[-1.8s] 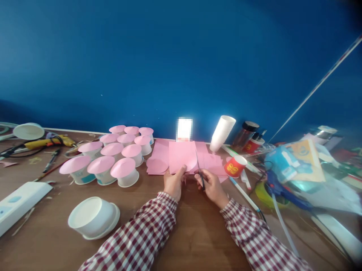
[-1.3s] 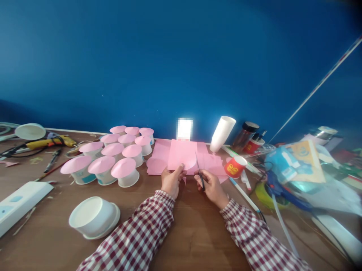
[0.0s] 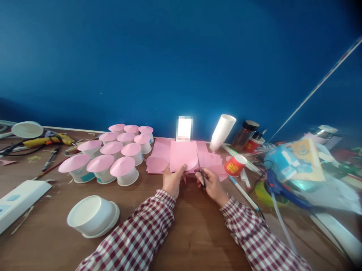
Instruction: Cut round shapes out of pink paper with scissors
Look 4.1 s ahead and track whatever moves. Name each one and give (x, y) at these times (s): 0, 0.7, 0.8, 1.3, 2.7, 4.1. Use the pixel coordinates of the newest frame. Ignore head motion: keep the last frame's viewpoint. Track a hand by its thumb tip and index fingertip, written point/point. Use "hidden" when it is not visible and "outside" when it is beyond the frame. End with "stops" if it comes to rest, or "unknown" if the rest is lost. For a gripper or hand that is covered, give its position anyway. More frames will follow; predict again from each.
pink paper piece: (184, 157) (184, 156) (184, 156) (183, 156) (182, 156) (176, 153)
right hand: (197, 173)/(195, 174) (196, 174)/(195, 175) (196, 174)/(195, 175) (196, 174)/(196, 176) (195, 174)/(194, 175) (193, 182)/(191, 178)

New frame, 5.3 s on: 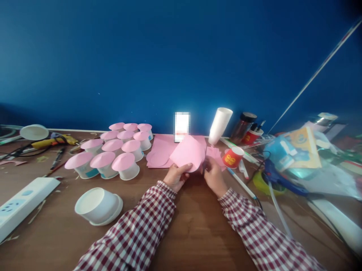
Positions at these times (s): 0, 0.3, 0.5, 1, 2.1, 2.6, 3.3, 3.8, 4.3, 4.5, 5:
pink paper piece: (188, 154) (176, 149) (173, 148) (173, 148) (181, 150) stops
black-handled scissors: (204, 163) (201, 164) (192, 168) (191, 168) (197, 165) stops
left hand: (192, 163)/(189, 159) (182, 156)/(179, 157) (179, 155)/(176, 157) (179, 155)/(177, 156) (187, 157)/(183, 161) stops
right hand: (198, 164)/(200, 157) (194, 170)/(195, 164) (189, 176)/(187, 172) (188, 175)/(187, 174) (191, 170)/(190, 169) stops

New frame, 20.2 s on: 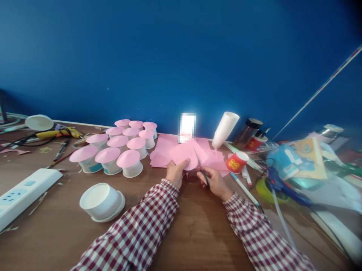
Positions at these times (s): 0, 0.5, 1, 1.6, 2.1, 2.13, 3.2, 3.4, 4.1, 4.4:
pink paper piece: (186, 154) (186, 154) (185, 154) (189, 158) (189, 159) (189, 159) (192, 162) (193, 162) (187, 156) (192, 161)
black-handled scissors: (201, 169) (201, 169) (202, 170) (206, 170) (206, 170) (206, 170) (210, 164) (211, 162) (206, 167) (210, 163)
left hand: (191, 158)/(187, 157) (190, 158)/(186, 156) (191, 159)/(187, 156) (196, 164)/(194, 161) (196, 164)/(194, 160) (195, 165)/(194, 160) (196, 168)/(197, 163) (197, 169)/(197, 164) (191, 161)/(192, 157) (195, 166)/(197, 163)
right hand: (196, 175)/(198, 176) (196, 174)/(198, 176) (197, 174)/(200, 177) (200, 171)/(199, 171) (201, 169)/(200, 173) (201, 169)/(200, 173) (208, 163)/(205, 171) (209, 161)/(206, 169) (203, 168)/(202, 174) (208, 165)/(205, 173)

